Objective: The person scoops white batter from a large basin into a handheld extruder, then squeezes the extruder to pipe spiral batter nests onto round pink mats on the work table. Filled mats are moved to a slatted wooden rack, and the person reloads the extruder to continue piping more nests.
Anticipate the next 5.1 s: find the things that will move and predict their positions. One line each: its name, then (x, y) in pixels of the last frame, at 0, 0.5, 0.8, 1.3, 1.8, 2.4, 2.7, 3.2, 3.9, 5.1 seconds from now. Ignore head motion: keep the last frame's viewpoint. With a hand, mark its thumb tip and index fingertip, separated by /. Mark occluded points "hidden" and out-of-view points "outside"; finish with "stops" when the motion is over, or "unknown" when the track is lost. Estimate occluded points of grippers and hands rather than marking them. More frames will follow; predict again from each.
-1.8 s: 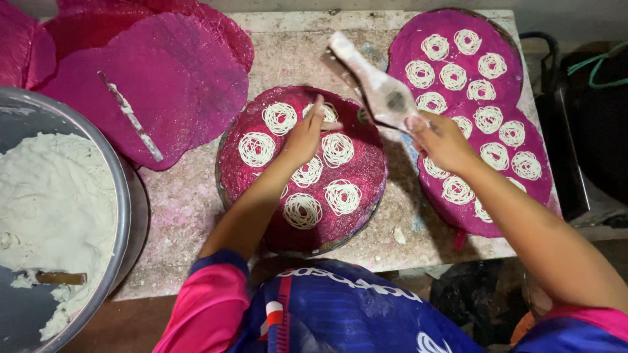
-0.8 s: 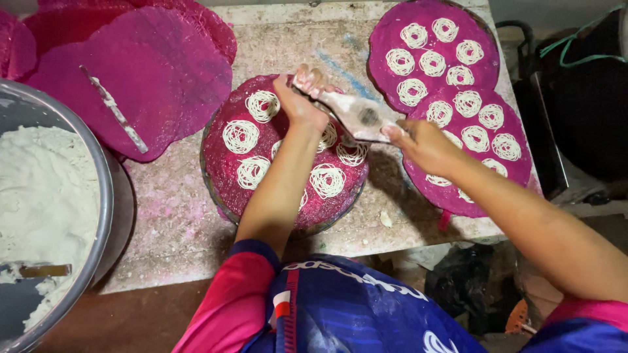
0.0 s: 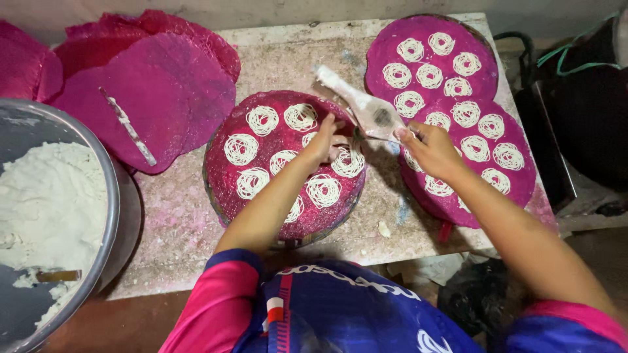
wooden handheld batter extruder: (373, 115) (437, 185) (402, 216) (373, 233) (365, 233) (365, 233) (365, 233) (365, 233) (365, 233) (371, 233)
round dark red mat: (286, 165) (286, 165) (286, 165) (286, 165) (288, 163) (290, 162) (286, 163) (281, 163) (300, 142) (359, 61)
left hand: (337, 105)/(354, 113) (252, 158)/(242, 133) (209, 186)/(194, 172) (223, 185)/(215, 165) (221, 164)/(215, 151) (222, 156)/(215, 146) (221, 149)/(210, 145) (225, 144)/(215, 144) (242, 99)/(243, 98) (192, 155)/(190, 148)
right hand: (393, 125)/(406, 118) (438, 217)/(424, 209) (398, 251)/(416, 246) (368, 263)/(387, 251) (352, 134)/(359, 133) (360, 138)/(370, 132) (356, 139)/(367, 134) (355, 144)/(366, 131) (386, 101)/(384, 104) (366, 236)/(402, 213)

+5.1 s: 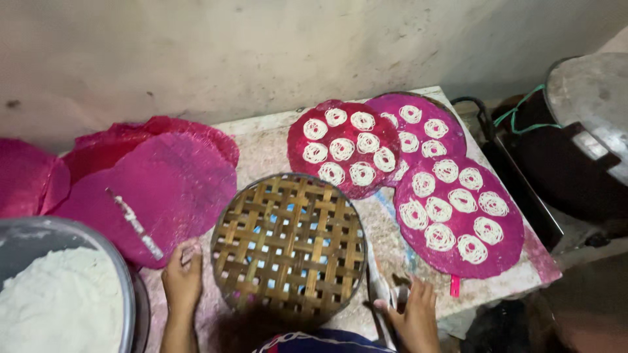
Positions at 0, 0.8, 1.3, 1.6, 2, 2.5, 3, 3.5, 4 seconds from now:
wooden handheld batter extruder: (385, 299) outside outside outside outside outside outside outside outside
left hand: (199, 243)/(196, 235) outside outside outside outside outside outside outside outside
right hand: (380, 301)/(410, 273) outside/(333, 335) outside (171, 319)/(145, 320) (49, 348)/(1, 338) outside outside outside outside

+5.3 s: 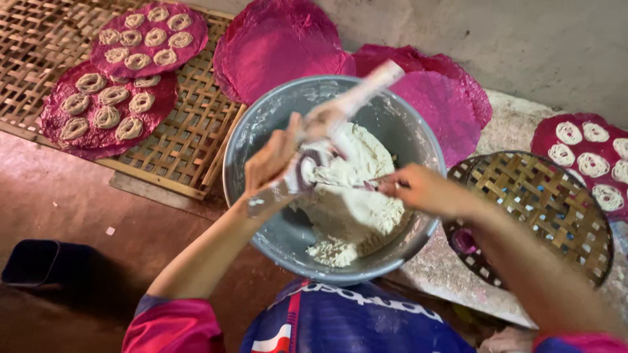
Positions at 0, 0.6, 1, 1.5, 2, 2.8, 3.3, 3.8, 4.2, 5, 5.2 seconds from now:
wooden handheld batter extruder: (309, 162) (312, 176) (281, 152) (285, 132) (382, 190) (464, 173) outside outside outside (581, 268) (592, 254)
round pink mesh mat: (444, 110) (444, 110) (444, 110) (444, 110) (444, 110) (444, 110) (434, 118) (486, 70) (547, 183) (622, 191) (622, 191)
flat wooden stick: (361, 186) (334, 186) (330, 160) (325, 175) stops
left hand: (310, 160)/(301, 122) (319, 169)/(319, 152) (300, 165)/(282, 127) (283, 139)/(266, 106) (350, 222)/(361, 201) (424, 178)/(423, 165) (432, 153)/(419, 115) (474, 72)/(468, 62) (532, 229)/(536, 225) (531, 189)/(569, 175) (533, 195)/(547, 181)
right hand: (371, 186)/(363, 181) (364, 192)/(363, 185) (373, 185)/(348, 155) (349, 194)/(339, 169) (442, 155)/(398, 110) (515, 252)/(464, 206) outside outside outside (619, 291)/(562, 303) outside/(583, 292)

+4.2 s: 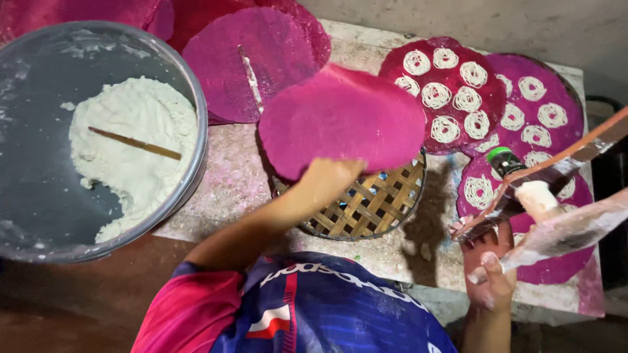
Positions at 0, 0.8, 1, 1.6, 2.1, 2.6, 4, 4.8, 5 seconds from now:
wooden handheld batter extruder: (540, 204) (358, 209) (364, 193) (354, 168) (358, 161) (381, 155) (353, 169) (353, 163) (350, 156)
round pink mesh mat: (341, 123) (326, 147) stops
left hand: (352, 173)/(358, 168) (278, 133)/(320, 112) (291, 139)/(306, 121) (275, 111)/(290, 115) (282, 101)/(298, 100) (314, 199)/(315, 166) (273, 107)/(293, 112) (279, 112)/(295, 119) (284, 107)/(311, 112)
right hand: (487, 260)/(497, 210) (409, 225)/(379, 243) (416, 210)/(386, 230) (391, 189)/(386, 224) (398, 185)/(396, 208) (410, 183)/(393, 198) (396, 188)/(386, 223) (389, 185)/(396, 212) (384, 175)/(386, 199)

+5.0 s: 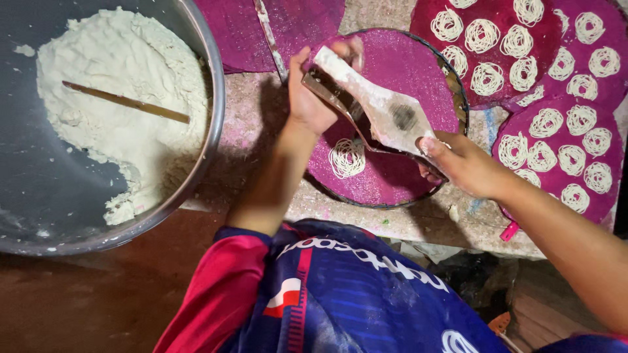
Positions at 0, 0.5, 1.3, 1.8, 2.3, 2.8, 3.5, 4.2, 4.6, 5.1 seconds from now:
wooden handheld batter extruder: (389, 116) (407, 112) (366, 82) (365, 71) (370, 68) (375, 49) (359, 47) (370, 24) (366, 83) (363, 254)
left hand: (309, 52)/(344, 61) (343, 158)/(339, 110) (271, 23)/(294, 43) (271, 9)/(298, 25) (307, 76)/(318, 78) outside outside (323, 10)/(344, 34) (365, 114)/(375, 89) (320, 225)/(341, 221)
right hand: (427, 140)/(422, 163) (443, 143)/(427, 158) (404, 98)/(412, 127) (404, 91)/(411, 114) (406, 92)/(406, 93) (413, 71)/(414, 108) (394, 62)/(401, 92) (400, 51)/(406, 60) (396, 142)/(407, 113) (419, 291)/(415, 268)

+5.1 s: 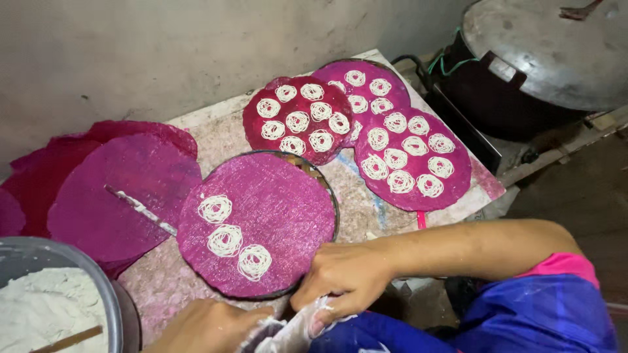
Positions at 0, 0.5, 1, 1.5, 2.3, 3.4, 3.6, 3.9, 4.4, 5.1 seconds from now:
wooden handheld batter extruder: (289, 331) (147, 323) (24, 340) outside outside outside outside outside outside outside
flat wooden stick: (67, 340) (67, 340) hidden hidden outside outside outside outside outside outside
left hand: (253, 334)/(272, 317) outside outside/(71, 342) outside outside outside outside outside outside outside
right hand: (320, 330)/(322, 312) (242, 261)/(220, 265) outside/(60, 336) outside outside/(135, 352) outside outside outside outside outside

